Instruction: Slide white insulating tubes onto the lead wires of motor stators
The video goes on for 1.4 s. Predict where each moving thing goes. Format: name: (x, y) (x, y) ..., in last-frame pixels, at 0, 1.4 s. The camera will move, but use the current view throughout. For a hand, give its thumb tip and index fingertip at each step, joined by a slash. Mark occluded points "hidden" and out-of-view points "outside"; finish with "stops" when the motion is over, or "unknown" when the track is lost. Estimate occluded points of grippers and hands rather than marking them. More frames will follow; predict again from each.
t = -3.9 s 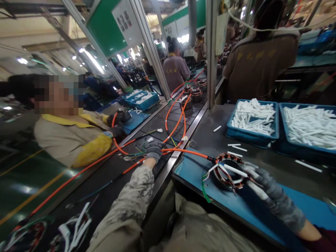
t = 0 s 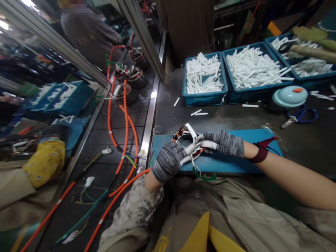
left hand: (190, 154)/(195, 144) (196, 159)/(200, 148)
right hand: (202, 141)/(195, 143) (204, 148)/(205, 162)

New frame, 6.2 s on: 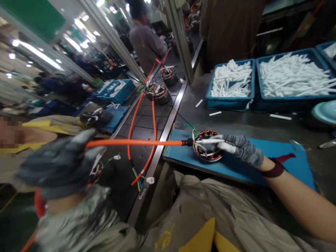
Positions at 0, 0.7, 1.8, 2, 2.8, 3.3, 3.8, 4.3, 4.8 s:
motor stator with orange cable: (208, 146) (213, 146) (211, 145) (213, 145) (204, 135) (203, 135) (208, 141) (200, 142) (201, 141)
left hand: (110, 134)/(93, 116) (215, 142)/(212, 136) (207, 142)/(205, 142) (216, 145)/(211, 142) (209, 150)/(207, 123) (196, 150)/(197, 138) (210, 158)/(210, 145) (193, 154)/(195, 142) (194, 151)/(197, 141)
right hand: (217, 143)/(207, 137) (223, 140)/(213, 134) (210, 143)/(209, 144) (219, 142)/(218, 141) (227, 137)/(227, 132) (206, 146)/(207, 146) (220, 157)/(225, 172) (213, 143)/(218, 137) (208, 144)/(214, 148)

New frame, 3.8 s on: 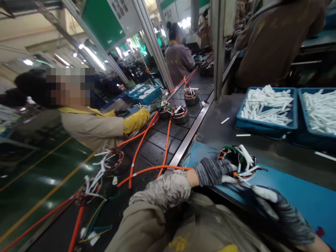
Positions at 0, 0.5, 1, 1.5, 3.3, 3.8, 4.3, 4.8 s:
motor stator with orange cable: (235, 163) (228, 163) (228, 161) (229, 167) (227, 166) stops
handful of white insulating tubes: hidden hidden hidden hidden hidden hidden (270, 109) (264, 145)
left hand: (237, 184)/(237, 169) (218, 173)/(221, 161) (218, 170)/(223, 160) (234, 186)/(231, 170) (228, 187)/(231, 172) (228, 177)/(231, 167) (231, 180)/(229, 165) (227, 184)/(235, 175)
right hand: (254, 187)/(258, 207) (247, 169)/(250, 162) (240, 168)/(243, 173) unknown

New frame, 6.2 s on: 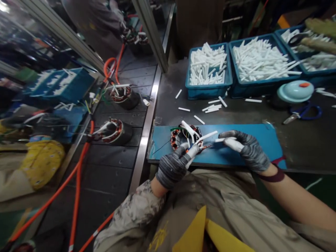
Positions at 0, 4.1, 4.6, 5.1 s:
motor stator with orange cable: (186, 141) (38, 216) stops
motor stator with orange cable: (116, 132) (186, 134) (189, 139) (197, 144)
left hand: (190, 155)/(197, 146) (150, 127)/(146, 122) (155, 133)/(154, 126) (191, 141)/(189, 129)
right hand: (223, 140)/(219, 137) (193, 138)/(183, 132) (200, 141)/(191, 139) (210, 138)/(202, 139)

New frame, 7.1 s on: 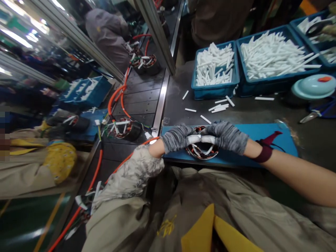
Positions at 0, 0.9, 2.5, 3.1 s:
motor stator with orange cable: (202, 143) (189, 138) (190, 139) (190, 140)
white insulating tube: hidden (203, 118) hidden (199, 142)
left hand: (199, 139)/(197, 137) (192, 153)/(186, 132) (188, 152)/(192, 143) (193, 151)/(194, 141)
right hand: (202, 139)/(199, 135) (206, 128)/(204, 124) unknown

